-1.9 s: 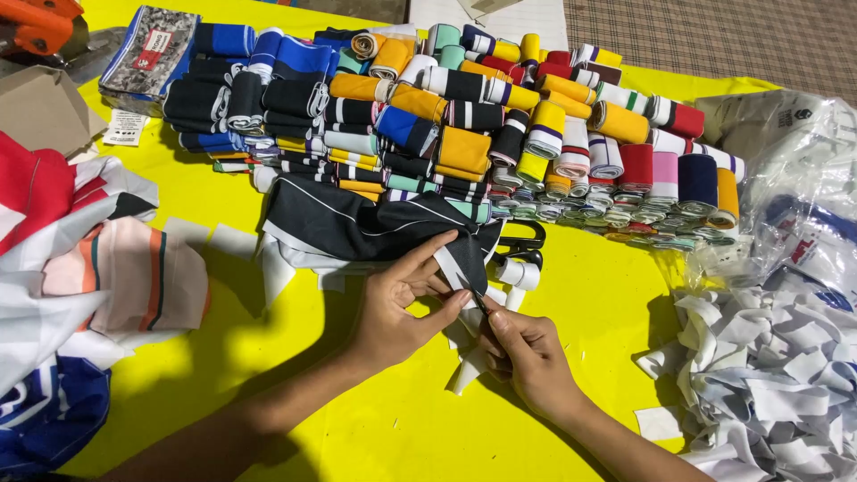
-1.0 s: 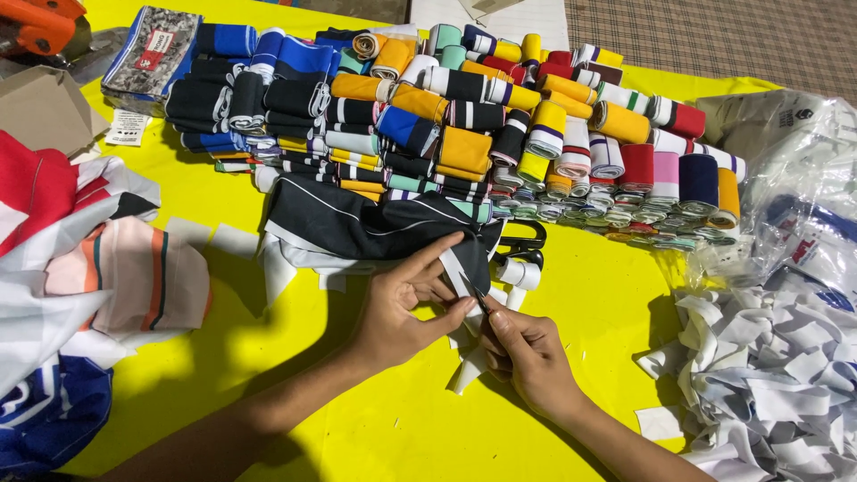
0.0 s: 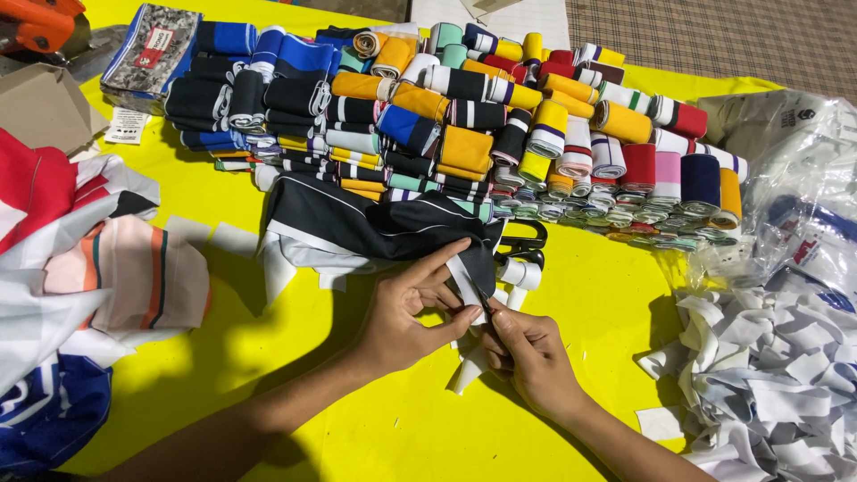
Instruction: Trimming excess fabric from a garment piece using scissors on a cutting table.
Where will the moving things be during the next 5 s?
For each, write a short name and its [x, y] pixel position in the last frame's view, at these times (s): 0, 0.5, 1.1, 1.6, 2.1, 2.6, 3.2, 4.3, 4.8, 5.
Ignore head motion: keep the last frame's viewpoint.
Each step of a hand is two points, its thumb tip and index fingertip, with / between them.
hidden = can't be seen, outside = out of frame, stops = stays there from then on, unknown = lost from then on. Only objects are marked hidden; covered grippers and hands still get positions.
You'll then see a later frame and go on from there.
black fabric piece with white edging: [383, 234] [383, 233] [383, 233] [382, 233] [383, 233] [382, 232] [381, 232] [414, 232] [542, 241] [498, 243]
red and green thread snips: [489, 313] [490, 314] [490, 314] [491, 314] [489, 314] [490, 312] [488, 310] [610, 265] [766, 235] [607, 250]
left hand: [476, 315]/[468, 240] [477, 322]/[473, 248] [478, 324]/[476, 249] [478, 324]/[474, 248] [476, 325]/[475, 248] [460, 285]/[458, 247] [457, 281]/[451, 247] [440, 265]/[452, 228] [463, 216]/[484, 182] [423, 211]/[459, 157]
right hand: [497, 317]/[489, 349] [498, 315]/[492, 348] [500, 314]/[495, 349] [498, 314]/[494, 349] [494, 316]/[490, 348] [494, 313]/[497, 354] [494, 316]/[458, 306] [582, 281]/[588, 284] [723, 262]/[706, 245] [577, 282]/[597, 279]

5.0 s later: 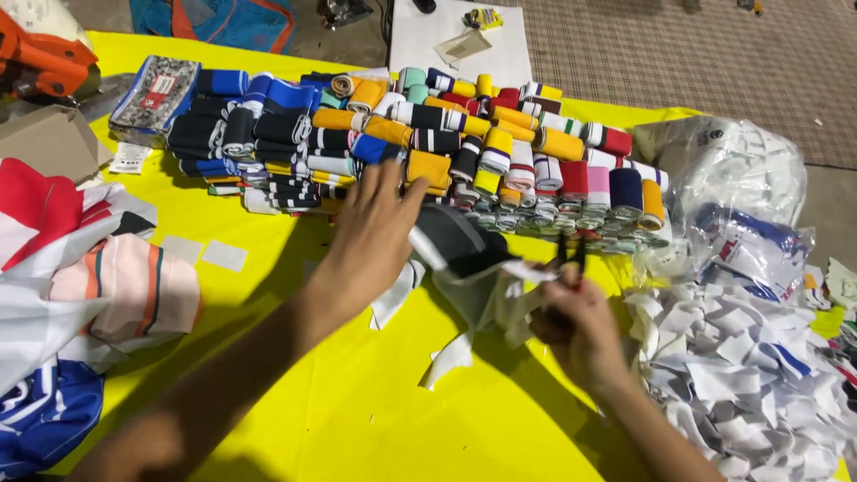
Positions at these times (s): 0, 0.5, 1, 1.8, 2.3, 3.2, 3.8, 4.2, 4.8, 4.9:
black fabric piece with white edging: [466, 261] [441, 256] [436, 260] stops
red and green thread snips: [569, 265] [508, 320] [494, 318] [488, 329] [488, 328] [478, 320] stops
left hand: [392, 231]/[425, 179] [471, 293]/[469, 272] [449, 278]/[459, 267] [458, 293]/[454, 235] [459, 295]/[452, 234] [464, 309]/[455, 242] [461, 307]/[449, 241] [461, 307]/[449, 240] [464, 316]/[455, 247] [464, 315]/[455, 246]
right hand: [542, 297]/[561, 293] [481, 330]/[484, 343] [479, 319]/[477, 347] [496, 331]/[464, 333] [493, 328]/[491, 367] [482, 330]/[460, 348] [482, 331]/[474, 365] stops

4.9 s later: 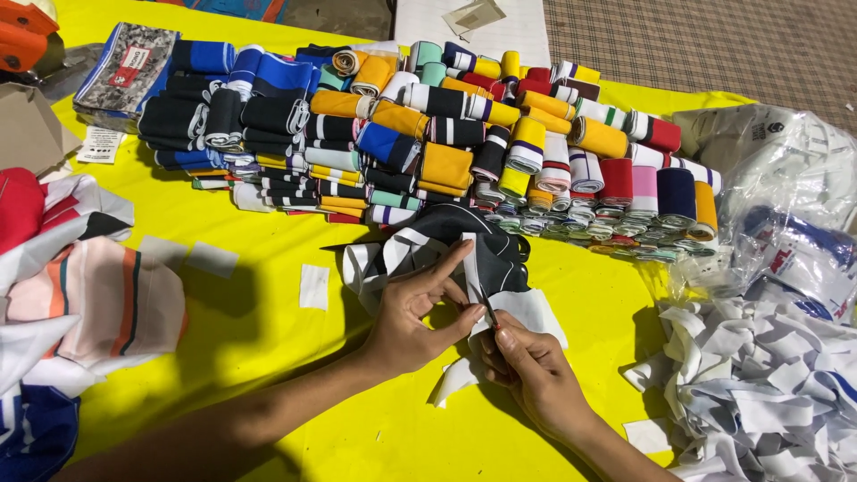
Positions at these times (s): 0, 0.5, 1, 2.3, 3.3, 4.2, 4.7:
red and green thread snips: [493, 319] [493, 317] [494, 319] [493, 321] [495, 322] [498, 317] [507, 328]
left hand: [481, 313]/[472, 243] [481, 311]/[470, 240] [481, 311]/[471, 240] [482, 315]/[473, 248] [485, 322]/[477, 253] [483, 319]/[480, 253] [455, 269]/[450, 251]
right hand: [498, 331]/[488, 365] [499, 332]/[474, 348] [499, 331]/[474, 345] [497, 331]/[471, 349] [497, 331]/[476, 354] [503, 325]/[483, 353] [503, 343]/[498, 334]

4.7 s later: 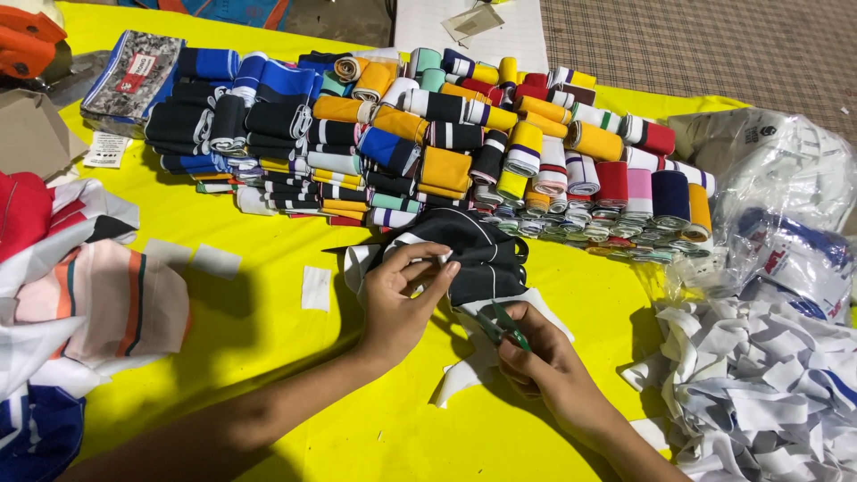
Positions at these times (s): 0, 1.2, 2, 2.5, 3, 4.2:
red and green thread snips: [506, 328] [533, 288] [535, 294] [532, 292] [539, 323] [502, 323]
left hand: [454, 270]/[449, 252] [477, 300]/[485, 253] [483, 304]/[484, 259] [473, 296]/[482, 288] [472, 283]/[475, 269] [490, 313]/[498, 250]
right hand: [502, 343]/[497, 334] [493, 306]/[500, 310] [497, 294]/[507, 285] [498, 294]/[506, 287] [563, 304]/[508, 320] [512, 322]/[495, 366]

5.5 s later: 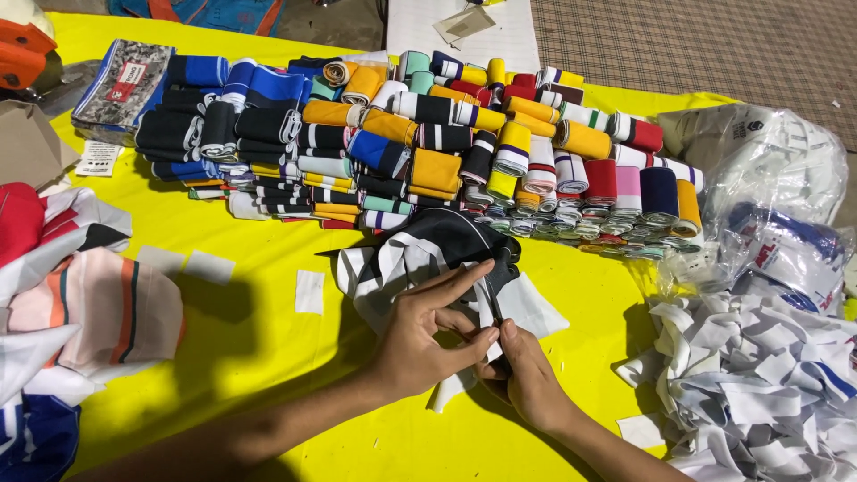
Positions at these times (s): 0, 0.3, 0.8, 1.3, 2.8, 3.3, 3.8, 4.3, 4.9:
left hand: [495, 340]/[495, 262] [495, 344]/[494, 262] [494, 345]/[492, 260] [495, 351]/[496, 262] [494, 354]/[495, 267] [497, 358]/[498, 270] [495, 350]/[486, 255] stops

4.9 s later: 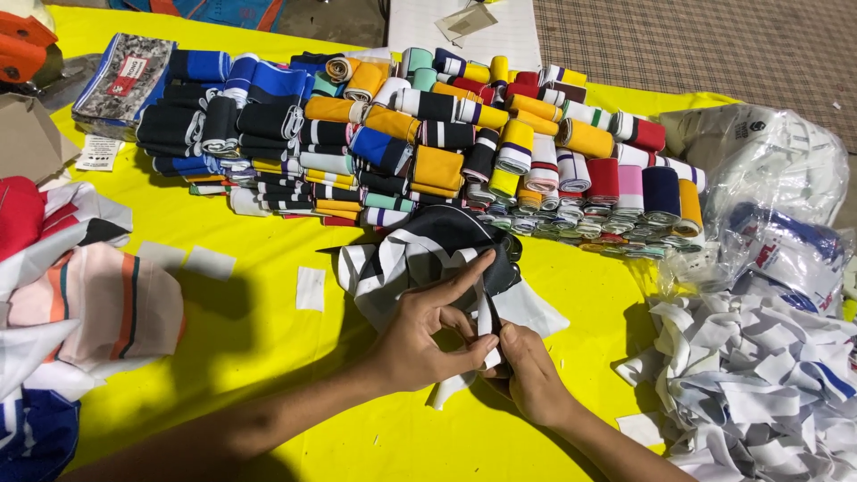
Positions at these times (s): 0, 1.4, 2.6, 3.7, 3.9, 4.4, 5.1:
red and green thread snips: [498, 328] [498, 327] [532, 312] [559, 303] [541, 314] [545, 306] [543, 305]
left hand: [494, 347]/[493, 252] [489, 342]/[492, 256] [451, 271]/[457, 244] [439, 303]/[442, 236] [461, 323]/[475, 302] [457, 323]/[468, 261] [465, 335]/[457, 264]
right hand: [502, 329]/[480, 367] [502, 326]/[482, 363] [491, 318]/[480, 304] [505, 335]/[537, 335] [486, 344]/[532, 341] [500, 339]/[530, 343] [479, 332]/[526, 336]

